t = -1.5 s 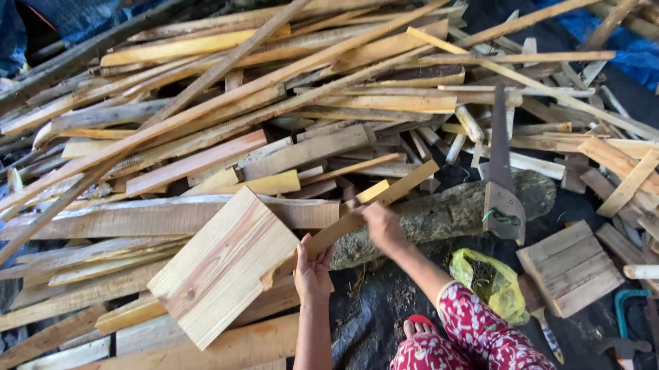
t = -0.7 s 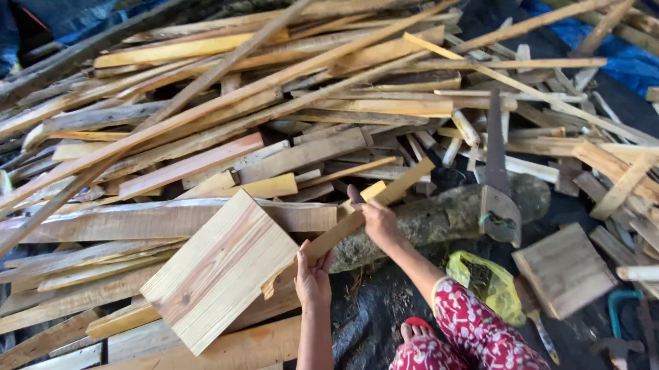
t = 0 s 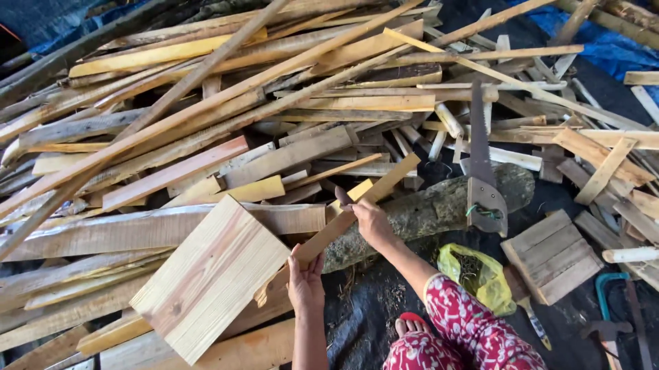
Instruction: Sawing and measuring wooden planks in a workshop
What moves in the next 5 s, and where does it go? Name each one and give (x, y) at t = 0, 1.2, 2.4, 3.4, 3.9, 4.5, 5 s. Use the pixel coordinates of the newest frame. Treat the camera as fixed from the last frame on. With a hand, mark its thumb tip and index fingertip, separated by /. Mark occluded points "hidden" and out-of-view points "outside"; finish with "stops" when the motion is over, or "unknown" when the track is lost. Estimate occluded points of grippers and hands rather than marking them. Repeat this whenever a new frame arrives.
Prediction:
narrow wooden strip: (338, 226) (335, 226) (313, 237) (319, 228) (327, 226) (225, 213) (120, 314)
small knife: (347, 202) (341, 207) (420, 228) (414, 286) stops
hand saw with wooden handle: (482, 172) (482, 172) (482, 172) (483, 205) (405, 259) (468, 232) (478, 205)
left hand: (290, 260)/(300, 248) (282, 257)/(295, 245) (263, 260)/(273, 251) (273, 249)/(284, 243) (284, 251)/(290, 243) (184, 263)/(195, 258) (99, 309)/(104, 297)
right hand: (354, 209)/(345, 207) (354, 219)/(352, 220) (435, 209)/(447, 199) (500, 245)/(499, 252) (459, 326)/(458, 329) (522, 315)/(515, 310) (520, 285)/(519, 291)

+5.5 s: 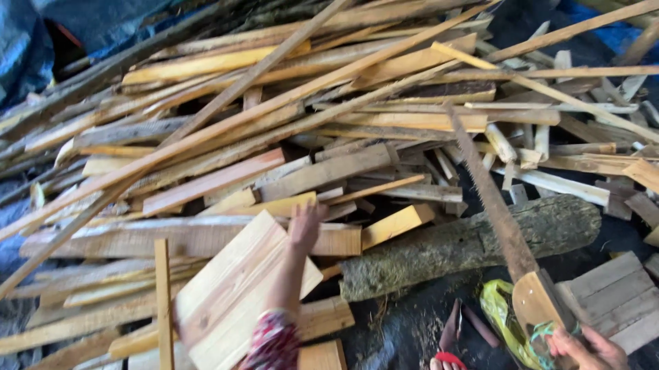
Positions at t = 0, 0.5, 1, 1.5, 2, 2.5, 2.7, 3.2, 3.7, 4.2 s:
hand saw with wooden handle: (513, 245) (535, 252) (527, 248) (535, 241) (492, 273) (422, 290) (422, 290) (425, 289) (417, 278) (400, 243)
tapered yellowish plank: (263, 210) (223, 196) (47, 202) (220, 238) (307, 256) (356, 235) (360, 234) (343, 250) stops
left hand: (314, 219)/(323, 205) (278, 166)/(272, 169) outside unknown
right hand: (561, 338)/(556, 334) (578, 346)/(571, 349) (570, 349)/(563, 348) (585, 353)/(580, 343) outside/(542, 367) (473, 369)/outside (472, 366)/outside outside (469, 354)/(473, 364) (452, 315)/(454, 324)

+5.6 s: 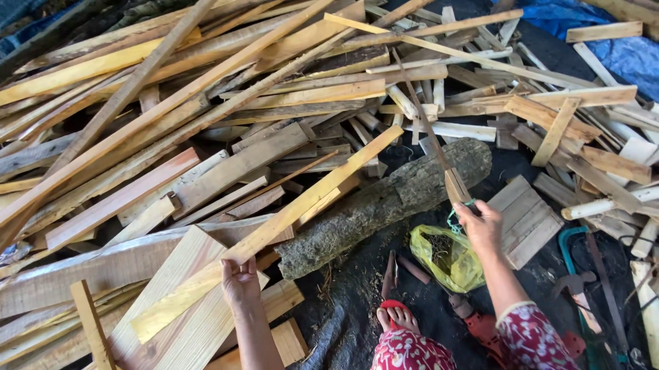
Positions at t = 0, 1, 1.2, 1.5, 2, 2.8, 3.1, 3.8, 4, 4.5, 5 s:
hand saw with wooden handle: (438, 152) (407, 161) (411, 164) stops
tapered yellowish plank: (270, 231) (238, 265) (251, 261) (244, 268) (253, 262) (275, 255) (269, 261) (259, 264) (259, 267) stops
left hand: (219, 261)/(228, 260) (202, 282)/(210, 283) (212, 278)/(216, 277) (212, 281)/(211, 284) (218, 279)/(217, 282) (237, 280)/(241, 278) (243, 281)/(244, 284) (233, 281)/(238, 280) (234, 283)/(237, 282) (238, 282)/(241, 280) (236, 287)/(239, 288)
right hand: (452, 205)/(459, 213) (416, 196)/(419, 200) (390, 191)/(380, 195) (394, 179)/(402, 182) (396, 178)/(398, 182) (449, 200)/(447, 201) (451, 228)/(448, 228) (447, 248)/(443, 248) (447, 250)/(443, 250) (437, 257)/(435, 259) (408, 249)/(403, 249)

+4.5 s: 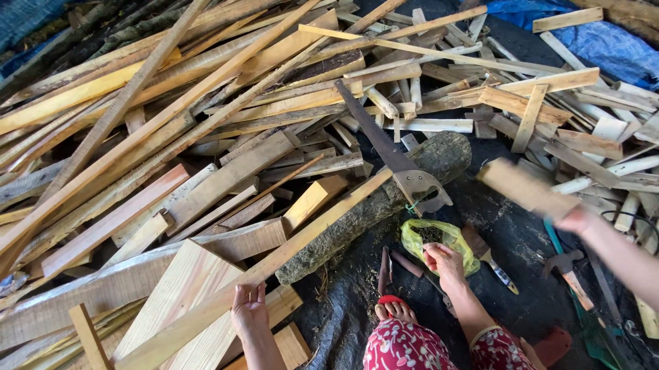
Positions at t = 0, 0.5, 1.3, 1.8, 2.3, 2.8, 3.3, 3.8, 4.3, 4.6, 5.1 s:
tapered yellowish plank: (257, 273) (260, 274) (251, 275) (247, 274) (237, 283) (236, 283) (211, 306) (216, 287) (219, 267) (231, 266) (236, 272)
blue and black tape measure: hidden hidden hidden hidden hidden hidden outside outside outside outside (307, 226)
left hand: (237, 289)/(240, 287) (235, 294)/(238, 294) (230, 294)/(236, 293) (219, 300)/(225, 299) (198, 318)/(204, 315) (196, 320)/(203, 314) (199, 312)/(205, 312) (205, 309)/(208, 305) (203, 300)/(203, 300) (205, 304)/(210, 303) (219, 291)/(222, 288)
right hand: (427, 246)/(426, 248) (398, 241)/(393, 241) (408, 246)/(403, 247) (410, 246)/(405, 246) (406, 249)/(401, 250) (415, 250)/(410, 249) (410, 253)/(408, 253) (374, 250)/(373, 252) (340, 286)/(336, 281) (336, 351)/(309, 351) (352, 231)/(335, 219)

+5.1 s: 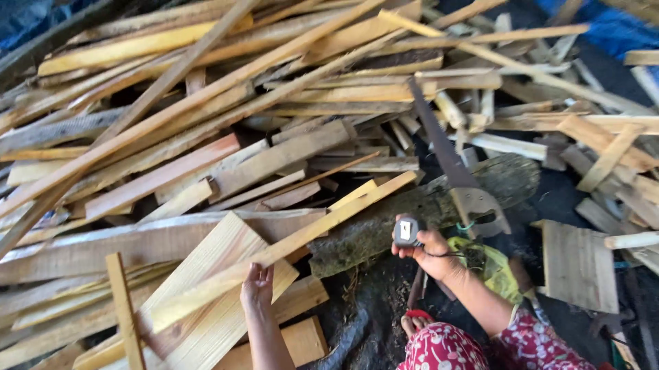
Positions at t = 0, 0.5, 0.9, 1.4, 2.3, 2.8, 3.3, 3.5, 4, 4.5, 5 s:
blue and black tape measure: (406, 231) (427, 254) (433, 251) (405, 259) (433, 258) (435, 273) (435, 266) (440, 266) (433, 263) (421, 256) (391, 255)
left hand: (251, 264)/(254, 262) (257, 274)/(260, 277) (393, 262)/(397, 268) (369, 260)/(369, 245) (403, 280)/(384, 246) (418, 288)/(391, 259) (404, 277)/(392, 258) (403, 282)/(389, 255) (397, 280)/(382, 249) (394, 263)/(385, 239) (365, 261)/(361, 242)
right hand: (417, 238)/(397, 220) (411, 240)/(393, 204) (403, 251)/(397, 212) (394, 279)/(397, 258) (417, 253)/(403, 231) (419, 257)/(395, 229) (414, 268)/(395, 232) (418, 262)/(397, 236) (415, 259)/(396, 238) (412, 248)/(397, 238) (395, 274)/(396, 264)

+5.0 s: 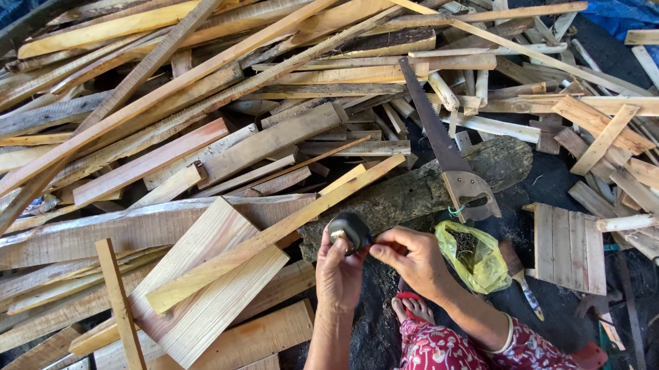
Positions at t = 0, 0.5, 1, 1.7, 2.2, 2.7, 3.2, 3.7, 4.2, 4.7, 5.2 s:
blue and black tape measure: (349, 232) (351, 236) (347, 244) (351, 239) (360, 242) (375, 240) (362, 241) (358, 242) (362, 242) (340, 237) (345, 234)
left hand: (344, 244)/(341, 225) (338, 243)/(346, 225) (344, 244)/(348, 225) (339, 245)/(341, 221) (362, 254)/(348, 229) (385, 266)/(363, 235) (380, 271)/(359, 219) (374, 266)/(351, 220) (385, 266)/(365, 226) (336, 236)/(327, 217) (368, 241)/(345, 209)
right hand: (373, 255)/(374, 247) (373, 266)/(372, 271) (375, 267)/(376, 271) (388, 244)/(381, 246) (372, 252)/(364, 231) (395, 240)/(371, 223) (380, 234)/(366, 223) (383, 239)/(361, 221) (379, 235)/(362, 221) (355, 243)/(362, 240) (359, 237)/(359, 250)

